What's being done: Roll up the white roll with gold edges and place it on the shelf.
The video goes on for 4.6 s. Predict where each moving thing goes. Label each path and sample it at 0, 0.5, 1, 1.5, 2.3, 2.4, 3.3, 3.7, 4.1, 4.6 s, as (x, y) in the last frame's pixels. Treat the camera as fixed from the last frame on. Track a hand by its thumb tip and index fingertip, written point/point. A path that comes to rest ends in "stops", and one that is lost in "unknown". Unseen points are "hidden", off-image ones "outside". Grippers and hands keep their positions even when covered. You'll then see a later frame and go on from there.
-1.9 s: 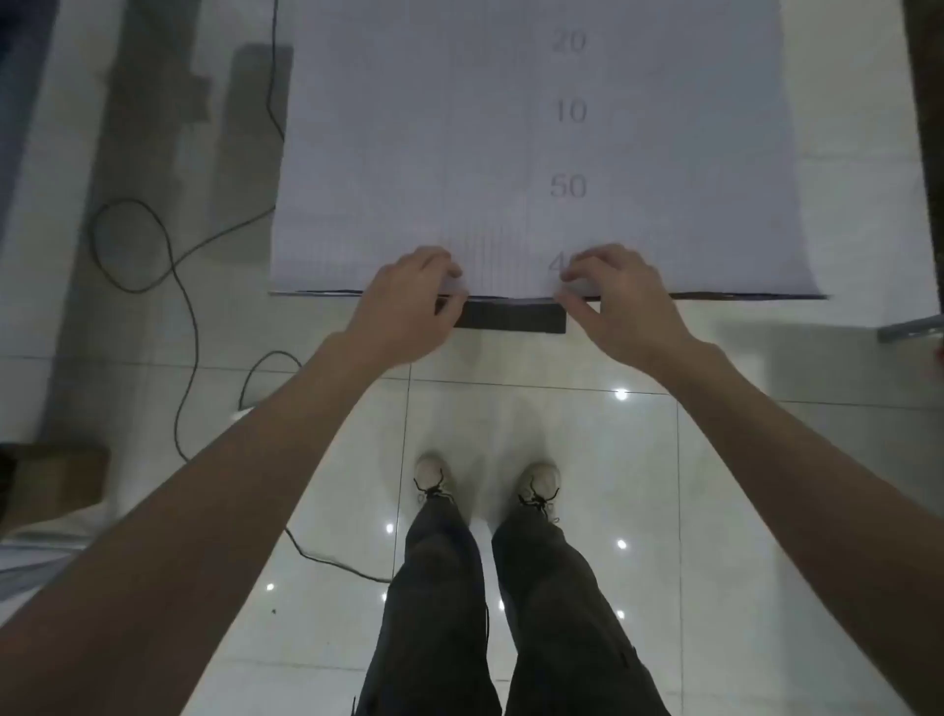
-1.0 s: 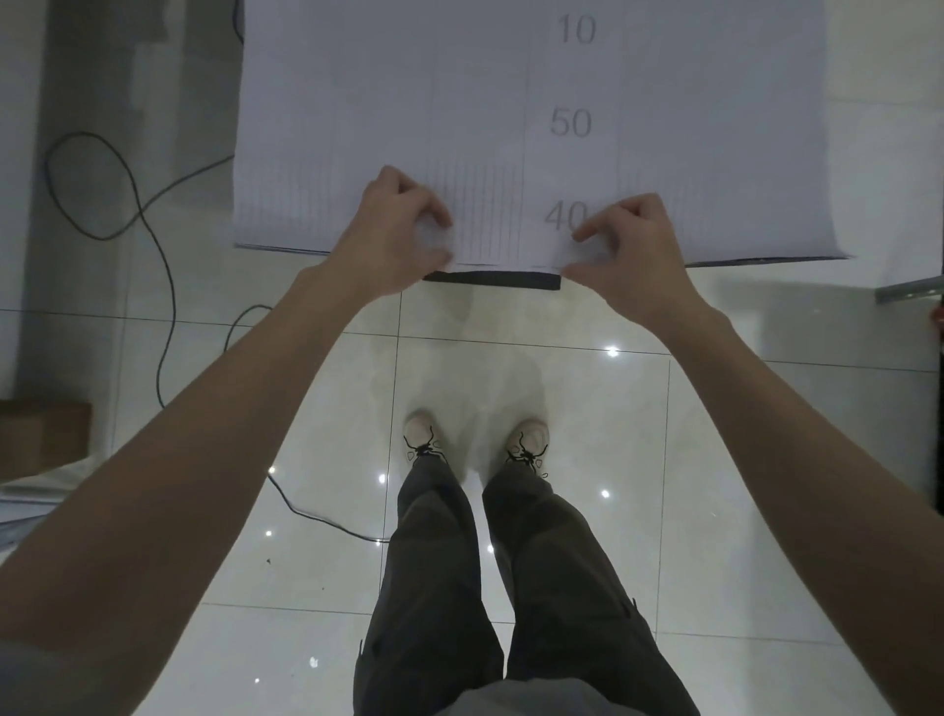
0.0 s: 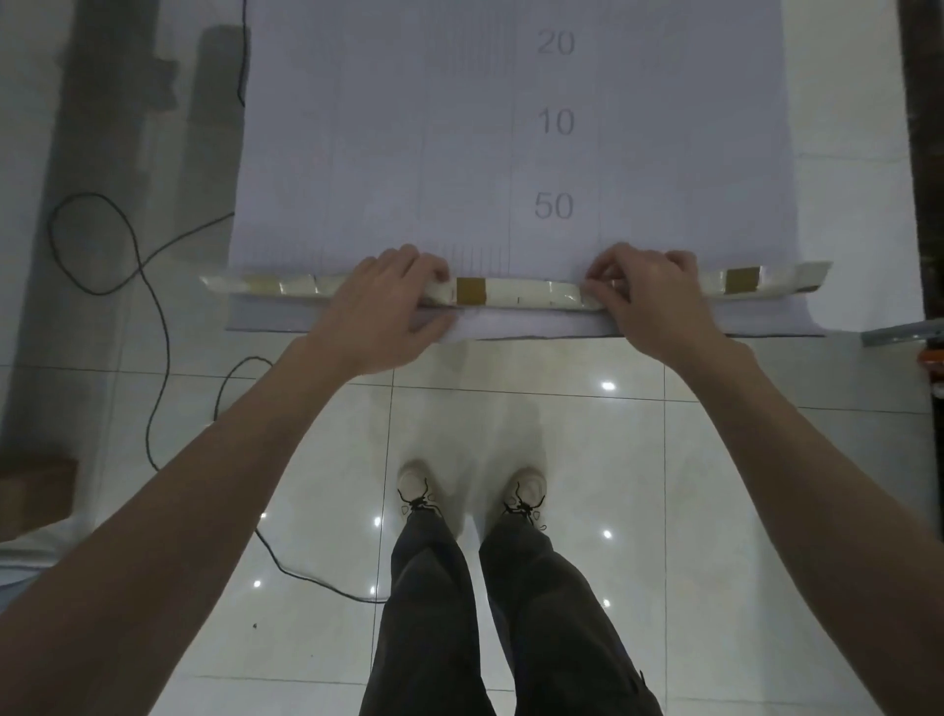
white roll with gold tile pattern: (515, 291) (515, 277) (523, 273) (521, 259) (523, 244) (523, 241) (519, 245) (513, 251) stops
left hand: (439, 310)/(435, 282) (432, 288)/(425, 270) (401, 252)/(395, 251) (394, 255)/(390, 236) (400, 239)/(387, 220) (403, 242)/(387, 215) (393, 239)/(379, 207) (395, 242)/(372, 218) (398, 237)/(376, 226) (401, 242)/(380, 225)
right hand: (590, 277)/(597, 278) (616, 275)/(617, 274) (630, 265)/(649, 261) (645, 268)/(657, 247) (656, 244)/(671, 228) (649, 255)/(668, 226) (658, 235)/(674, 228) (646, 241)/(670, 228) (651, 257)/(677, 237) (653, 249)/(686, 235)

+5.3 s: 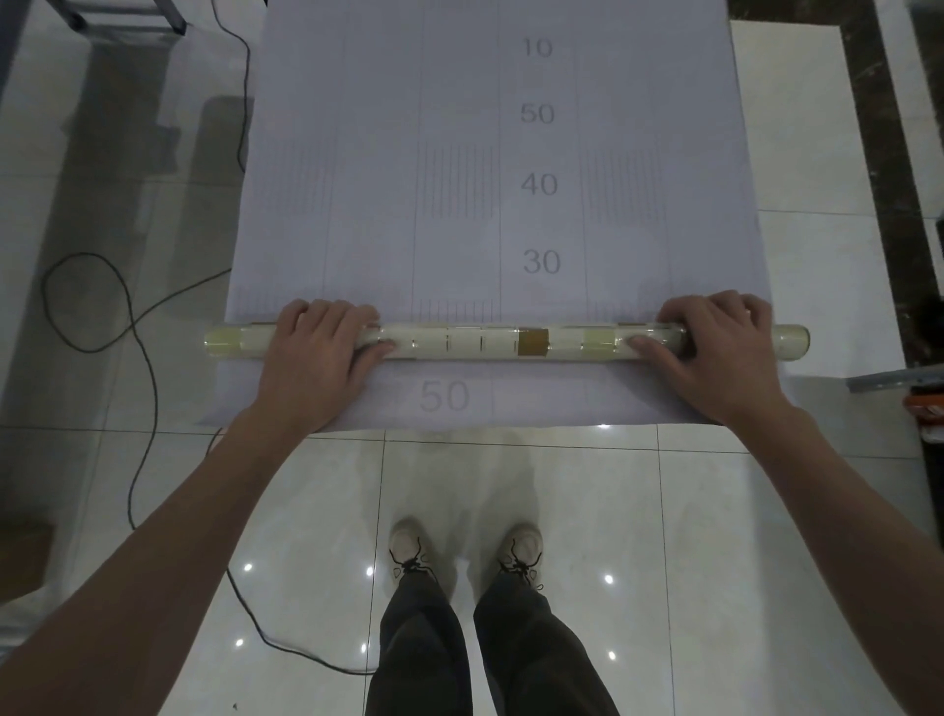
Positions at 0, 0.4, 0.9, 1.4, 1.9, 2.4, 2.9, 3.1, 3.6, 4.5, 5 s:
left hand: (385, 331)/(364, 314) (383, 335)/(359, 315) (387, 347)/(354, 317) (377, 336)/(350, 311) (379, 339)/(357, 313) (377, 334)/(349, 302) (373, 330)/(348, 305) (370, 335)/(350, 294) (361, 327)/(342, 301) (373, 328)/(343, 293) (372, 328)/(345, 294)
right hand: (637, 336)/(668, 319) (639, 338)/(671, 322) (635, 354)/(671, 324) (638, 343)/(677, 315) (643, 338)/(679, 323) (635, 351)/(680, 321) (645, 339)/(685, 318) stops

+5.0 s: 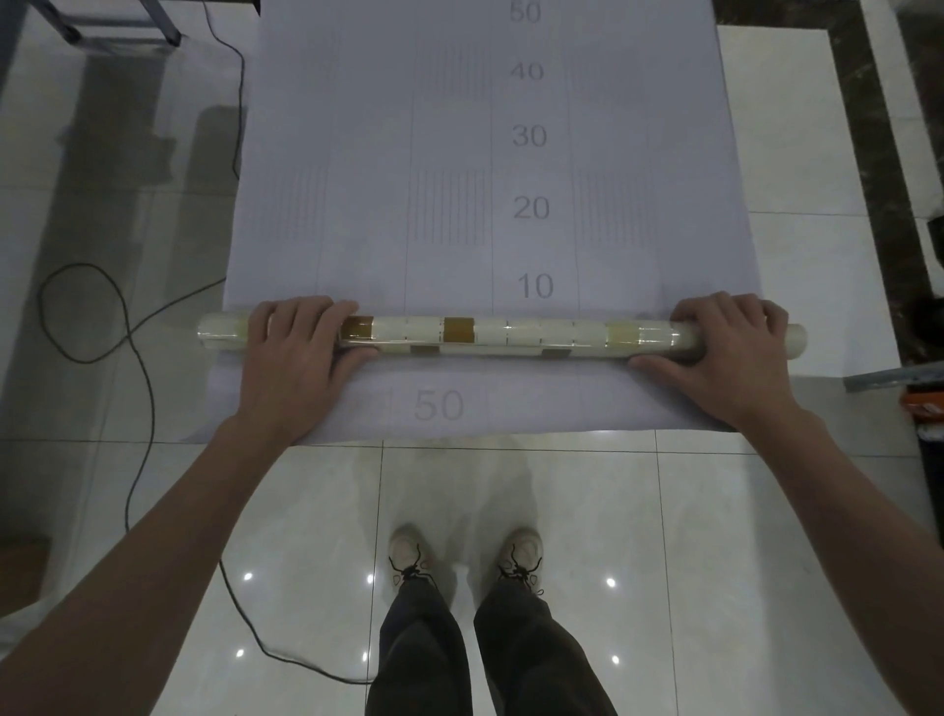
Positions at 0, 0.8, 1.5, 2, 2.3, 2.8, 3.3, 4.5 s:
left hand: (366, 336)/(339, 303) (364, 344)/(338, 321) (373, 344)/(339, 321) (371, 343)/(333, 318) (370, 337)/(333, 321) (373, 338)/(335, 312) stops
right hand: (638, 355)/(681, 321) (642, 350)/(681, 325) (644, 355)/(681, 320) (648, 335)/(678, 321) (645, 334)/(681, 319) (646, 330)/(675, 315) (642, 347)/(680, 317) (640, 352)/(677, 321)

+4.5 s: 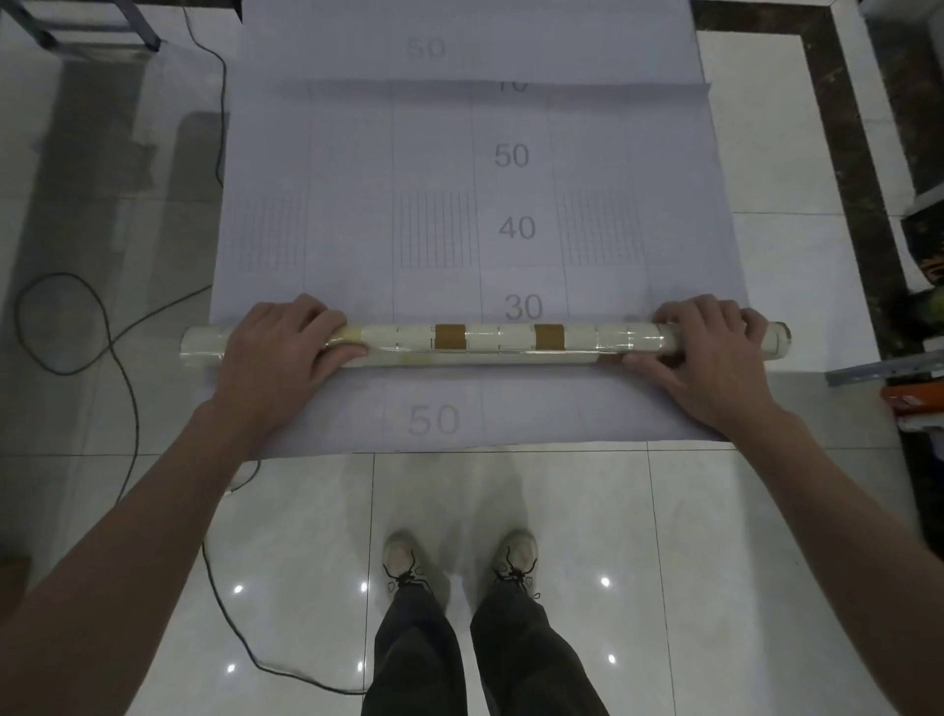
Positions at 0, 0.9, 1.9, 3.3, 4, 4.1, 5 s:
left hand: (360, 337)/(329, 320) (363, 343)/(327, 325) (367, 346)/(334, 319) (369, 348)/(331, 318) (367, 353)/(323, 323) (360, 348)/(323, 327) (374, 371)/(328, 336)
right hand: (630, 351)/(666, 319) (629, 346)/(663, 324) (618, 354)/(664, 318) (621, 336)/(644, 315) (618, 345)/(652, 318) (613, 359)/(653, 320) (617, 362)/(655, 333)

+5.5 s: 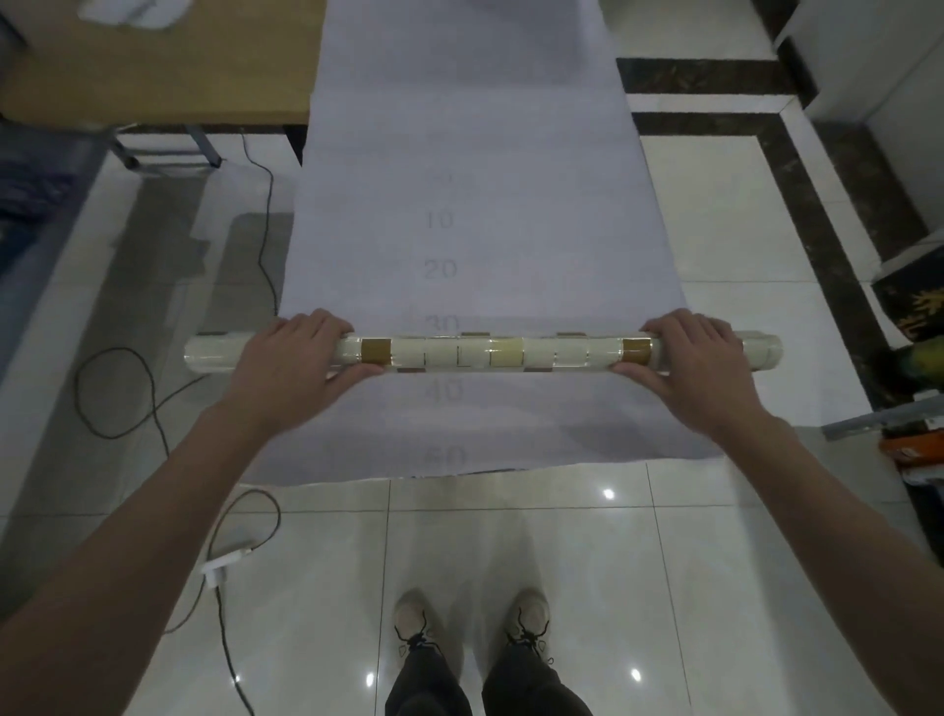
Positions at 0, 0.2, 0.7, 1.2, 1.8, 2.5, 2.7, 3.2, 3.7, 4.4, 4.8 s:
white roll with gold tile pattern: (484, 351) (488, 286) outside hidden hidden hidden hidden hidden hidden hidden hidden
left hand: (381, 365)/(341, 336) (358, 297)/(316, 263) unknown
right hand: (617, 360)/(653, 332) (659, 297)/(695, 264) outside unknown

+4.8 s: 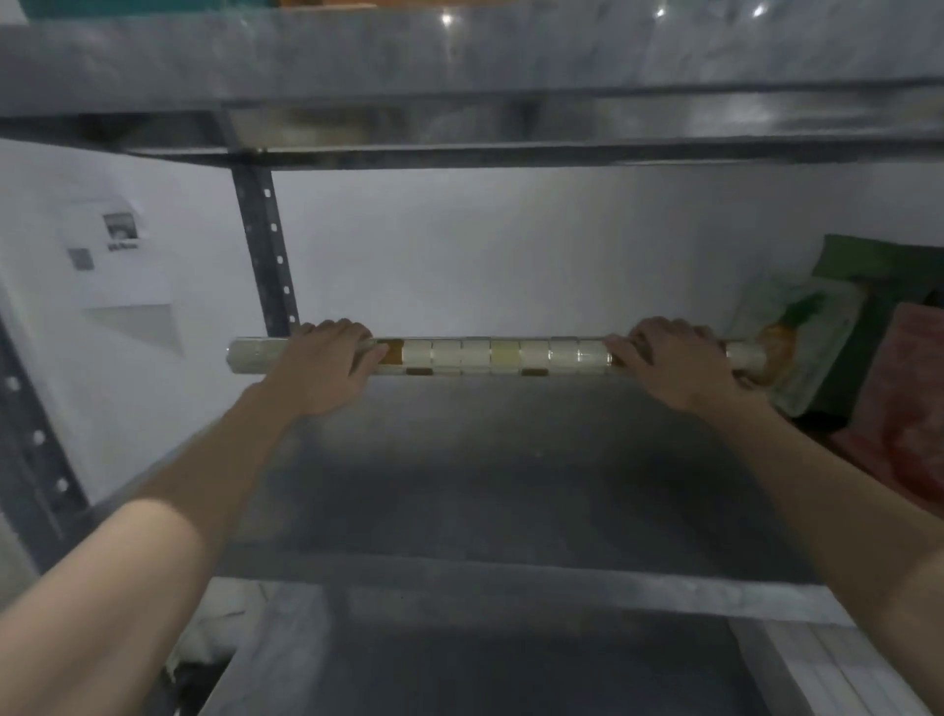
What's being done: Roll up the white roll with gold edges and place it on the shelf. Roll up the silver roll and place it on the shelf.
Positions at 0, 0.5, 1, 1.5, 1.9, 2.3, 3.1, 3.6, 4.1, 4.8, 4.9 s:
white roll with gold tile pattern: (501, 356) (481, 367) (474, 369) (471, 365) stops
left hand: (380, 343)/(363, 344) (379, 356)/(369, 361) (380, 352)/(371, 360) (400, 358)/(386, 350) (404, 356)/(390, 345) (402, 347)/(388, 334) (354, 359)/(348, 335) (368, 477)/(351, 436) (309, 571)/(301, 482) outside outside
right hand: (611, 339)/(634, 348) (567, 350)/(588, 363) (558, 349)/(571, 364) (528, 345)/(541, 354) (527, 345)/(541, 345) (522, 340)/(541, 336) (468, 353)/(491, 337) (536, 459)/(555, 423) (564, 558)/(606, 481) outside unknown

